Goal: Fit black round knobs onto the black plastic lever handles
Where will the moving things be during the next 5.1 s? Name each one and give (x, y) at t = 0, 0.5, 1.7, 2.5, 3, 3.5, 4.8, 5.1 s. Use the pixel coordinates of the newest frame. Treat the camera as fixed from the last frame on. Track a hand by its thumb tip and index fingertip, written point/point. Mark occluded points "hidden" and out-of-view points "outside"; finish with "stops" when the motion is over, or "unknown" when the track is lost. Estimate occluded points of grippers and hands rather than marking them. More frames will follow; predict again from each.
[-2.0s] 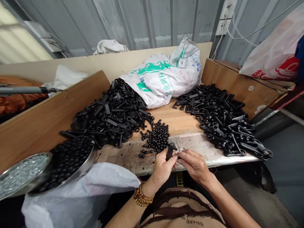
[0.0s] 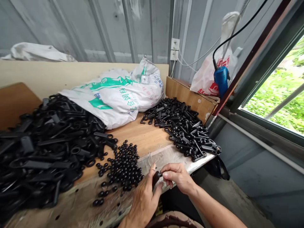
black plastic lever handle: (156, 178) (184, 136) hidden hidden hidden hidden hidden hidden
black plastic lever handle: hidden hidden hidden hidden (112, 141) (106, 156) (129, 177) (134, 176)
black round knob: hidden hidden hidden (148, 162) (163, 168) (148, 177) (146, 185) (151, 181)
left hand: (157, 181)/(154, 165) (138, 178)/(132, 165) (90, 151)/(97, 148) (112, 148)/(116, 145) (112, 145)/(115, 144) (114, 162)/(115, 152) (136, 165)/(135, 157) (144, 171)/(144, 162)
right hand: (163, 174)/(161, 176) (183, 133)/(181, 132) (145, 170)/(138, 170) (149, 162)/(147, 161) (166, 170)/(163, 166) (149, 179)/(146, 175) (147, 188)/(143, 184) (147, 196)/(143, 192)

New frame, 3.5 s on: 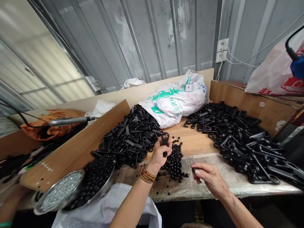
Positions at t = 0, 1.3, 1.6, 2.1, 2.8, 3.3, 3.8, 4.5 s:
black plastic lever handle: (165, 143) (181, 161) (184, 161) (197, 166) (226, 136) (211, 136) (210, 134) hidden
black round knob: (194, 170) (192, 176) (196, 174) (202, 173) hidden hidden hidden hidden
left hand: (170, 148)/(169, 142) (186, 153)/(185, 148) (193, 160)/(192, 154) (194, 158)/(188, 143) (173, 162)/(175, 161) (160, 165)/(163, 164) (161, 167)/(163, 165) (153, 150)/(153, 150)
right hand: (195, 171)/(191, 168) (193, 178)/(189, 174) (192, 185)/(189, 180) (202, 176)/(198, 173) (231, 137)/(230, 141) (215, 136)/(215, 139) (218, 132)/(214, 132) (211, 137)/(212, 137)

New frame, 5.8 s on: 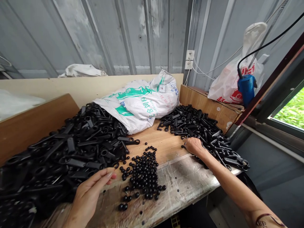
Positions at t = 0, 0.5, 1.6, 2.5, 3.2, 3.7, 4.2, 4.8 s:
black plastic lever handle: (132, 142) (132, 142) (133, 141) (116, 227) (109, 213) (171, 186) (172, 182) (167, 185)
black round knob: hidden hidden hidden hidden hidden (189, 170) (184, 181) (175, 186)
left hand: (112, 174)/(113, 171) (124, 166)/(123, 165) (134, 144)/(136, 144) (120, 218)/(122, 220) outside/(118, 205) (177, 192)/(177, 196) (177, 185)/(177, 179) (162, 190)/(164, 175)
right hand: (186, 143)/(185, 143) (186, 145)/(185, 146) (172, 152)/(170, 154) (161, 162)/(157, 163) (146, 148)/(145, 148) (192, 172)/(186, 169) (187, 182)/(183, 178) (176, 184)/(173, 184)

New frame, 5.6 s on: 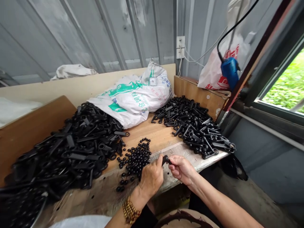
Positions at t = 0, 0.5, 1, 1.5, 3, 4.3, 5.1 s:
black plastic lever handle: hidden hidden hidden hidden (111, 156) (137, 178) (142, 169)
black round knob: hidden hidden hidden hidden (140, 153) hidden (156, 186)
left hand: (158, 166)/(163, 155) (146, 174)/(139, 164) unknown
right hand: (170, 159)/(172, 162) (200, 128)/(197, 127) (196, 125)/(197, 127) (153, 146)/(150, 145) (142, 152)/(139, 151) (147, 184)/(148, 190) (157, 188)/(155, 186)

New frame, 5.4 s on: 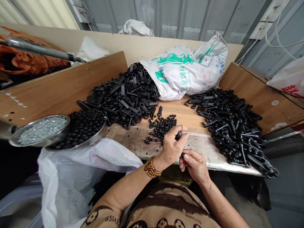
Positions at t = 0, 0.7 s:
left hand: (187, 135)/(188, 132) (190, 142)/(193, 140)
right hand: (184, 156)/(181, 153) (183, 152)/(183, 159)

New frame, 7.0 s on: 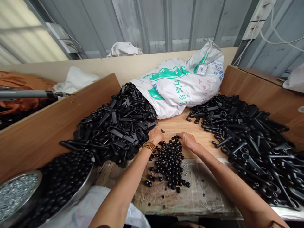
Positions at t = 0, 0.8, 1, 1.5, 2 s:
black plastic lever handle: (161, 132) (192, 180) (196, 191) (196, 210) (201, 200)
black round knob: hidden (223, 188) (222, 199) (220, 221) (223, 210)
left hand: (164, 134)/(161, 134) (199, 189)/(200, 186) (207, 200)/(206, 194) (214, 218)/(210, 205) (209, 203)/(211, 200)
right hand: (180, 140)/(177, 139) (231, 194)/(220, 182) (225, 207)/(221, 194) (219, 227)/(213, 215) (225, 221)/(219, 207)

